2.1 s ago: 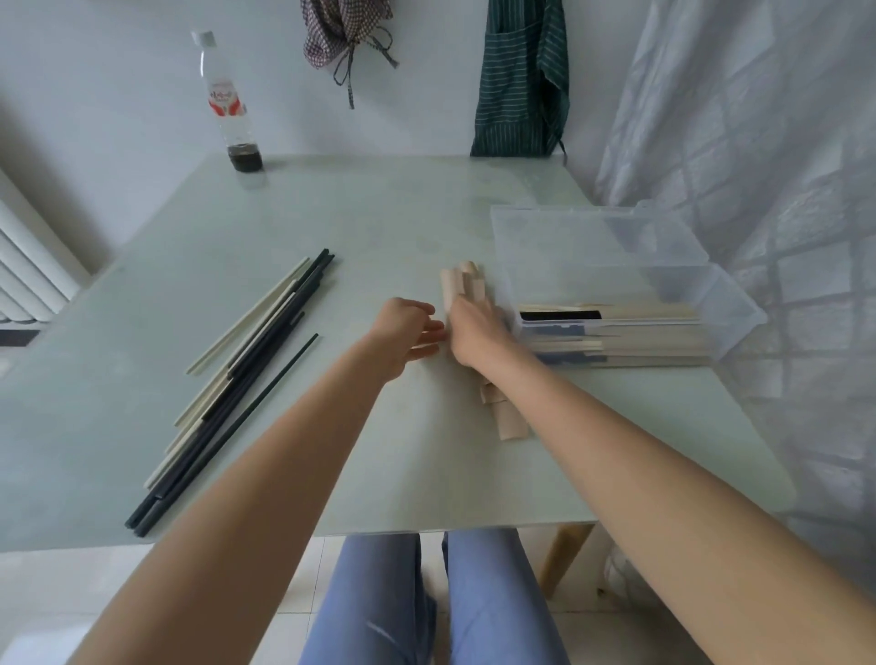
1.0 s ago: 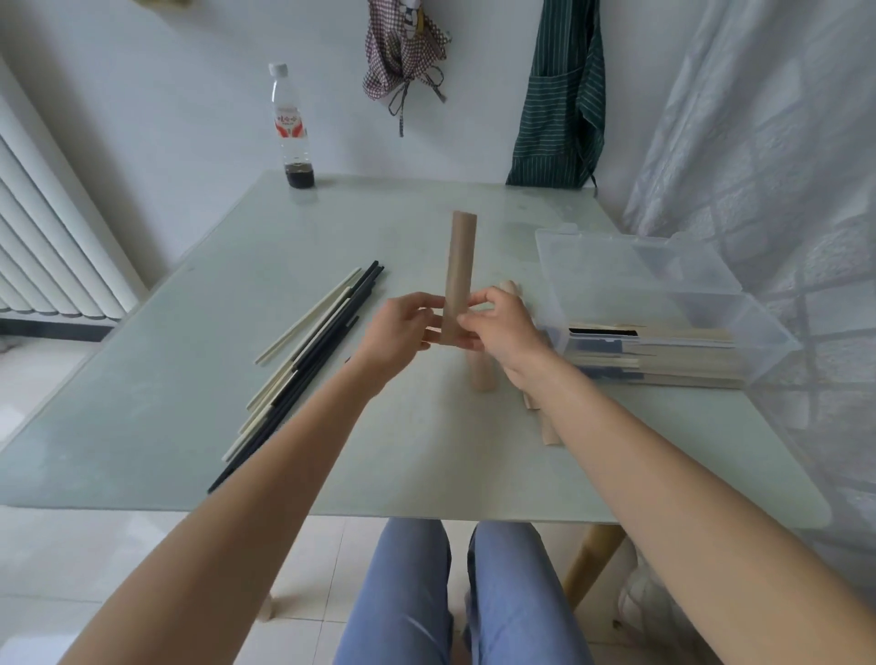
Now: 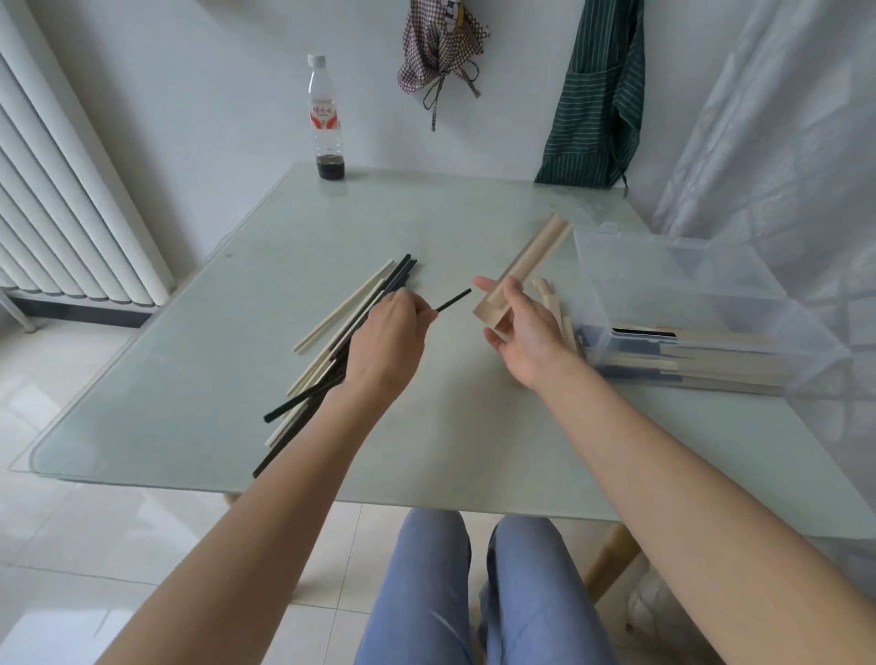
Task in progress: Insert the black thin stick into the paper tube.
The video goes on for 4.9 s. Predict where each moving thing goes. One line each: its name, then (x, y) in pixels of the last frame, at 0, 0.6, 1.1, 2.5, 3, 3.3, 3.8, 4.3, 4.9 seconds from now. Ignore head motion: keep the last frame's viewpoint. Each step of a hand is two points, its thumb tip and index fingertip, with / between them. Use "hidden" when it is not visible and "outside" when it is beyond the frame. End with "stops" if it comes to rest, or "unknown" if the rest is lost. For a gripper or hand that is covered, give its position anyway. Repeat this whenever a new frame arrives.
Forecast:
brown paper sleeve: (521, 269) (556, 261) (543, 271) (517, 269) (504, 279) (506, 282) (534, 290) (566, 297) (561, 294)
black chopstick: (372, 354) (392, 342) (418, 340) (448, 307) (465, 316) (468, 317) (495, 309) (518, 290) (514, 290)
black chopstick: hidden hidden hidden hidden (361, 342) (363, 337) (387, 284) (387, 286) (396, 285)
left hand: (426, 305)/(421, 314) (454, 305)/(455, 309) (468, 298)/(466, 305) (411, 297)/(405, 318) (340, 352)/(343, 340) (358, 331)/(357, 326) (425, 290)/(435, 295) (443, 284)/(444, 285) (451, 284)/(448, 282)
right hand: (504, 278)/(473, 281) (526, 270)/(498, 268) (506, 278)/(485, 279) (477, 281)/(465, 283) (472, 296)/(460, 300) (475, 300)/(463, 303) (490, 304)/(483, 303) (520, 287)/(525, 274) (516, 288)/(513, 285)

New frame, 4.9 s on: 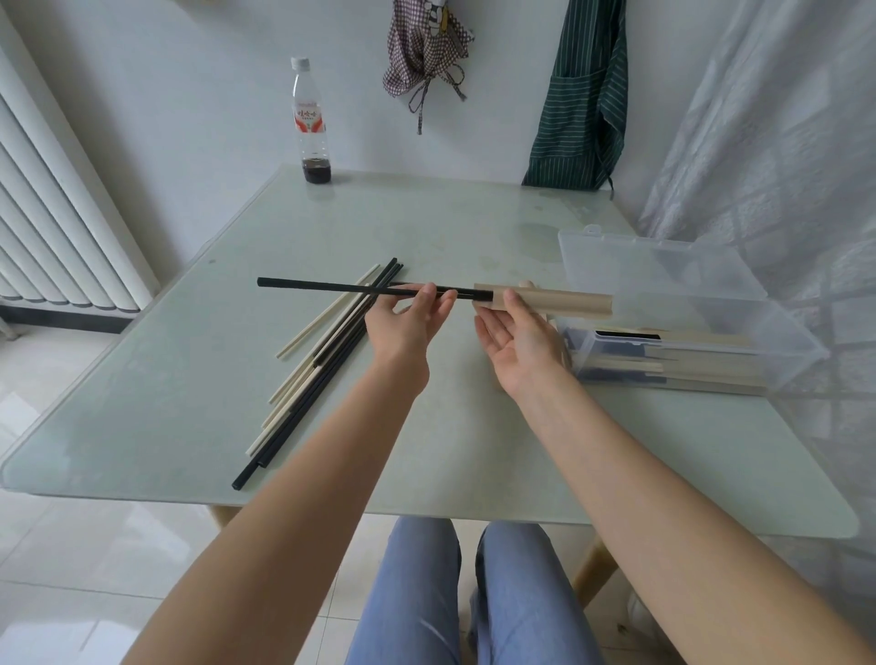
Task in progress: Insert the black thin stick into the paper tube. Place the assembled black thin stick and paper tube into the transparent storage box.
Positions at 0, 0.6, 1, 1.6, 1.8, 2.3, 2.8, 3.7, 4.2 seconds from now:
brown paper sleeve: (543, 299) (532, 298) (537, 290) (560, 293) (584, 287) (721, 298) (730, 332) (709, 339) (709, 339)
brown paper sleeve: hidden hidden hidden (499, 345) (499, 345) (499, 345) (499, 345) (485, 318) (452, 315)
black chopstick: (497, 295) (489, 294) (494, 286) (514, 285) (542, 282) (664, 289) (675, 335) stops
black chopstick: (378, 291) (413, 295) (460, 289) (509, 290) (538, 286) (666, 293) (676, 339) stops
left hand: (435, 288)/(432, 287) (424, 283)/(441, 298) (419, 284)/(449, 290) (391, 269)/(417, 272) (422, 266)/(447, 272) (552, 273)/(568, 277) (598, 299)/(601, 304) (475, 339)/(472, 340) (337, 355)/(343, 349)
right hand: (500, 292)/(498, 290) (489, 292)/(486, 291) (492, 285)/(489, 284) (513, 284)/(511, 284) (531, 282)/(529, 283) (631, 302)/(621, 275) (671, 318)/(651, 316) (474, 314)/(477, 324) (446, 318)/(432, 325)

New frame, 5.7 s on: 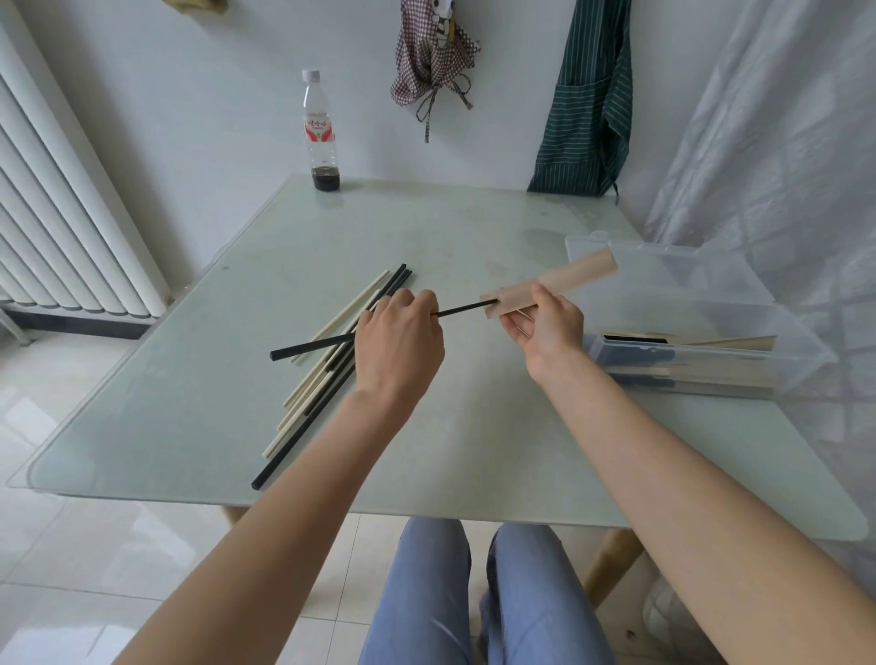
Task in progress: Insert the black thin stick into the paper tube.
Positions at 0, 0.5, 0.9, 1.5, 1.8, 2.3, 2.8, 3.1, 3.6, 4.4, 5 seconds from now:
brown paper sleeve: (550, 282) (551, 284) (553, 287) (552, 283) (547, 291) (551, 289) (543, 292) (510, 297) (504, 306) (553, 297) (551, 293)
black chopstick: (386, 326) (397, 334) (399, 336) (402, 336) (417, 347) (431, 330) (443, 326) (445, 322) (458, 309) (504, 298) (508, 304)
black chopstick: hidden hidden hidden hidden hidden hidden hidden hidden (318, 390) (382, 347) (398, 340)
left hand: (421, 308)/(428, 309) (424, 316)/(437, 317) (425, 319)/(442, 321) (426, 322)/(447, 324) (448, 322)/(456, 330) (448, 328)/(441, 318) (440, 328)/(438, 324) (438, 323)/(429, 312) (341, 372)/(342, 367) (421, 322)/(425, 325) (437, 317)/(443, 320)
right hand: (535, 286)/(522, 283) (517, 290)/(519, 287) (522, 287)/(523, 286) (510, 293)/(517, 291) (501, 301)/(511, 297) (504, 300)/(513, 298) (496, 303)/(505, 302) (468, 307)/(474, 305) (459, 305)/(463, 307) (507, 292)/(511, 293) (512, 294)/(514, 297)

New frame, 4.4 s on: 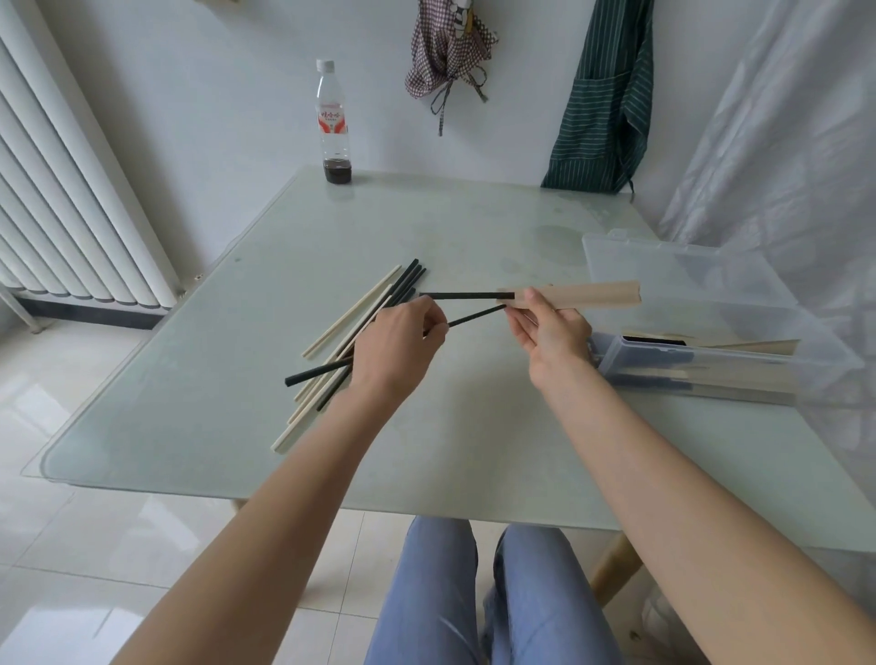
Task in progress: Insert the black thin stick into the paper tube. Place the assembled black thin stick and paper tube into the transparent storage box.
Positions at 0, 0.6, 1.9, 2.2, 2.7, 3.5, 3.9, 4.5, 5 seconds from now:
brown paper sleeve: (572, 295) (568, 291) (569, 288) (570, 288) (576, 287) (679, 288) (755, 328) (735, 346) (735, 346)
brown paper sleeve: hidden hidden hidden hidden hidden (594, 331) (594, 331) (594, 331) (564, 331)
black chopstick: (523, 295) (524, 302) (523, 293) (525, 292) (532, 291) (655, 289) (730, 321) (697, 342) (697, 342)
black chopstick: (398, 343) (412, 335) (497, 304) (513, 300) (528, 297) (652, 293) (730, 326) (696, 346) (696, 346)
left hand: (436, 318)/(440, 321) (453, 313)/(458, 316) (437, 320)/(435, 317) (451, 319)/(448, 311) (460, 304)/(460, 279) (602, 281)/(602, 272) (665, 304)/(658, 312) (539, 318)/(554, 312) (524, 340)/(535, 330)
right hand: (524, 289)/(528, 290) (530, 291)/(531, 295) (526, 286)/(529, 290) (527, 286)/(528, 290) (534, 283)/(534, 287) (676, 291)/(661, 276) (727, 329)/(712, 330) (655, 286)/(636, 292) (566, 347)/(557, 329)

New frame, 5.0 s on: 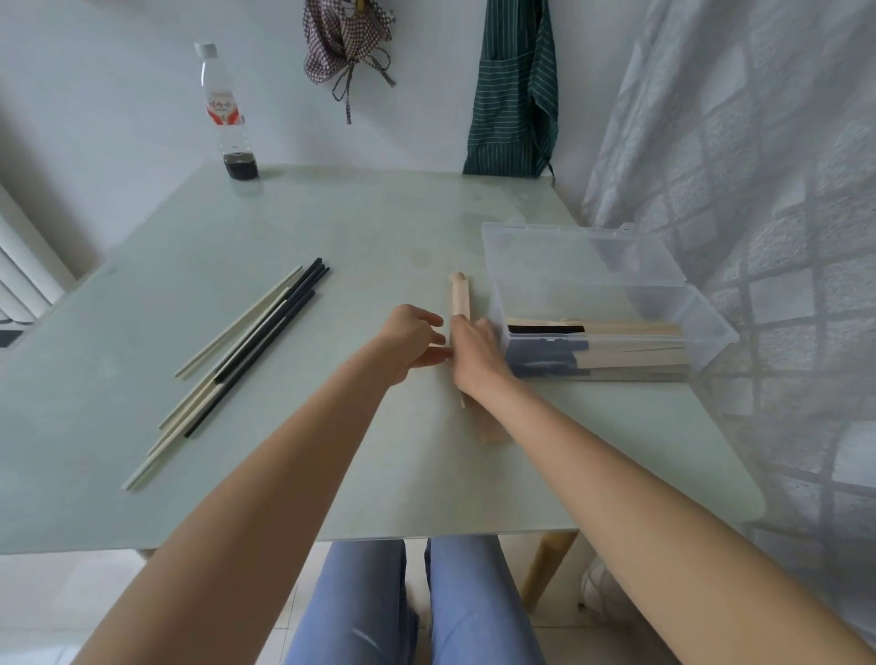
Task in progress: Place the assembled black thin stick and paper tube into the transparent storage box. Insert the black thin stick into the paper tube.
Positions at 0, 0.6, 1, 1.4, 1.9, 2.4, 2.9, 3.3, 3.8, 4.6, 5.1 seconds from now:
brown paper sleeve: (461, 326) (368, 273) (341, 276) (368, 289) (438, 283) (450, 299) (447, 289) (442, 293) (438, 311) (411, 313) (406, 308)
black chopstick: (253, 359) (253, 359) (260, 360) (295, 318) (266, 281) (262, 291) (264, 287) (268, 290) (285, 300) (302, 303) (351, 303)
left hand: (421, 339)/(436, 327) (303, 320)/(308, 317) (241, 360)/(245, 359) (280, 313)/(286, 324) (283, 276)/(291, 284) (279, 283)/(288, 290) (286, 280)/(293, 286) (290, 283)/(299, 287) (315, 292)/(316, 298) (329, 299)/(328, 306) (288, 286)/(300, 300)
right hand: (464, 343)/(457, 324) (378, 306)/(374, 300) (329, 310)/(331, 304) (346, 306)/(351, 300) (399, 303)/(403, 304) (411, 308)/(403, 295) (425, 282)/(386, 276) (417, 284)/(379, 279) (387, 300)/(391, 300) (353, 310)/(358, 311) (351, 303)/(356, 304)

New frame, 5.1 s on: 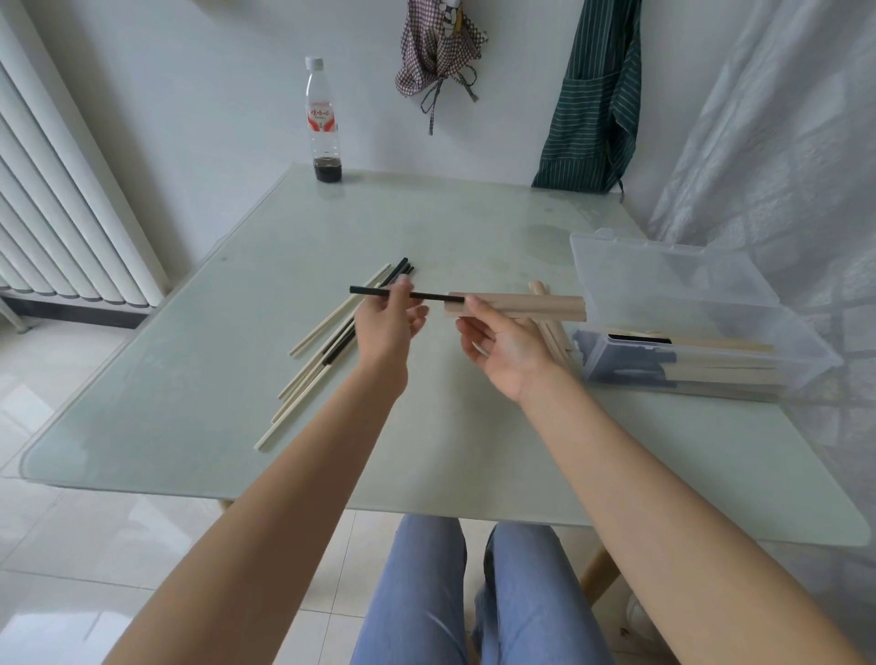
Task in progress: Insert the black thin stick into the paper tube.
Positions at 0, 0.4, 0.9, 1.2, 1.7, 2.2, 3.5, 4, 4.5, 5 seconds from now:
brown paper sleeve: (517, 306) (502, 305) (511, 303) (514, 307) (559, 318) (572, 319) (563, 308) (562, 293) (579, 295) (619, 278)
black chopstick: (458, 299) (453, 303) (465, 299) (468, 302) (512, 303) (524, 306) (522, 305) (518, 295) (535, 296) (591, 277)
black chopstick: hidden hidden (351, 322) (351, 324) (388, 277) (425, 281) (429, 301) (482, 308) (529, 303) (588, 283)
left hand: (406, 279)/(417, 292) (400, 295)/(403, 310) (328, 343)/(329, 325) (330, 340)/(333, 331) (428, 313)/(439, 325) (443, 322)/(436, 323) (456, 308)/(450, 302) (488, 308)/(475, 301) (494, 309)/(457, 255) (533, 272)/(537, 267)
right hand: (463, 298)/(467, 299) (452, 298)/(452, 300) (460, 293)/(457, 295) (464, 297)/(460, 299) (504, 297)/(501, 295) (516, 300)/(512, 298) (519, 298)/(520, 294) (517, 287)/(513, 293) (536, 285)/(528, 284) (614, 255)/(614, 265)

